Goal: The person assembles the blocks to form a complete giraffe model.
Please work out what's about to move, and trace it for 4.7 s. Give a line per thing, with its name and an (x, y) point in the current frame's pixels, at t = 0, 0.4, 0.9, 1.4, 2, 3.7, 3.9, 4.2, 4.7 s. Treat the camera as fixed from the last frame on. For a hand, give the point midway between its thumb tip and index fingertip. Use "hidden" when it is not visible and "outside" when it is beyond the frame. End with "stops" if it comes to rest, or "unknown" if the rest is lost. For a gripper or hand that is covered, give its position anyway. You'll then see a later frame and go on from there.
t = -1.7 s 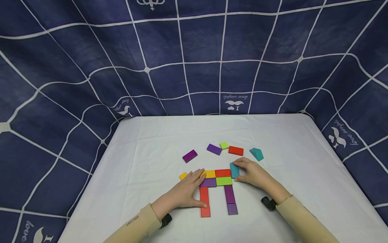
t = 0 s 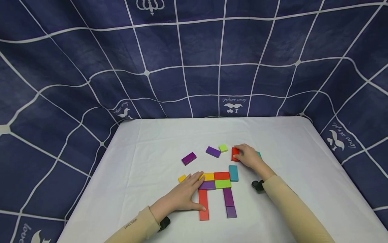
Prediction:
violet rectangular block: (213, 152) (213, 152) (213, 152) (213, 152) (213, 152) (233, 144) stops
right hand: (233, 152) (231, 154) (231, 156) (231, 157) (217, 149) (235, 142) (233, 142) (231, 143) (231, 144)

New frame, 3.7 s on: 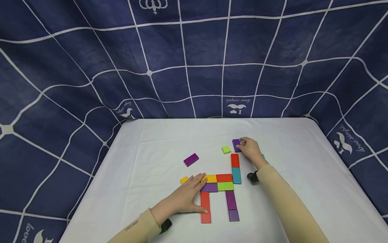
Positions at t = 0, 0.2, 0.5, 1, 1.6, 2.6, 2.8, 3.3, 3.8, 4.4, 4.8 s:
dark magenta rectangular block: (191, 160) (191, 160) (191, 160) (191, 160) (191, 160) (191, 160) (191, 161) (191, 162) (211, 134) (241, 135) (240, 138)
right hand: (238, 143) (236, 143) (235, 144) (234, 146) (234, 146) (190, 160) (188, 163) (190, 164) (210, 137) (242, 139) (244, 138)

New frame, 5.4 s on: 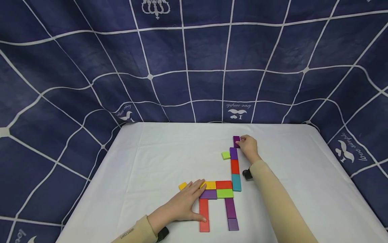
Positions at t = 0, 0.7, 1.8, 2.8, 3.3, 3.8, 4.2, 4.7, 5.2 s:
small lime green square block: (226, 155) (226, 155) (226, 155) (225, 155) (227, 140) (237, 131) (236, 135) (233, 134) (231, 134)
right hand: (238, 140) (235, 142) (234, 143) (221, 158) (225, 141) (237, 132) (238, 135) (232, 134) (232, 135)

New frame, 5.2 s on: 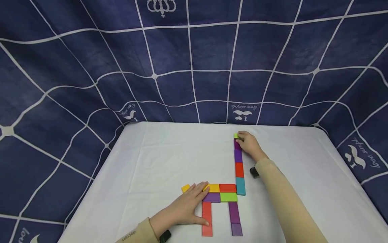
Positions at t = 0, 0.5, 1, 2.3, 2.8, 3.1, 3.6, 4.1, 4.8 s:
right hand: (237, 137) (236, 138) (236, 161) (239, 189) (239, 189) (239, 189) (239, 188) (237, 166) (235, 165)

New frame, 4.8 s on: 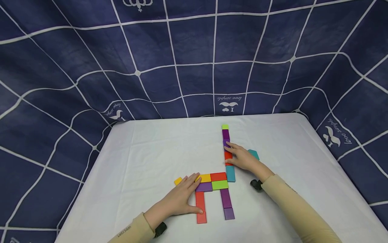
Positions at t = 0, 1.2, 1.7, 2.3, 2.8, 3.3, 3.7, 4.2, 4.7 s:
right hand: (223, 155) (224, 156) (224, 156) (224, 155) (225, 139) stops

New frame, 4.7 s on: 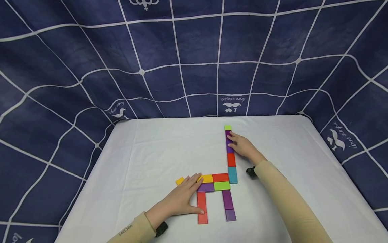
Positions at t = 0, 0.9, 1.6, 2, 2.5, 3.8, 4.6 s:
right hand: (227, 141) (227, 141) (229, 136) (227, 134) (225, 134) (235, 134) (252, 156)

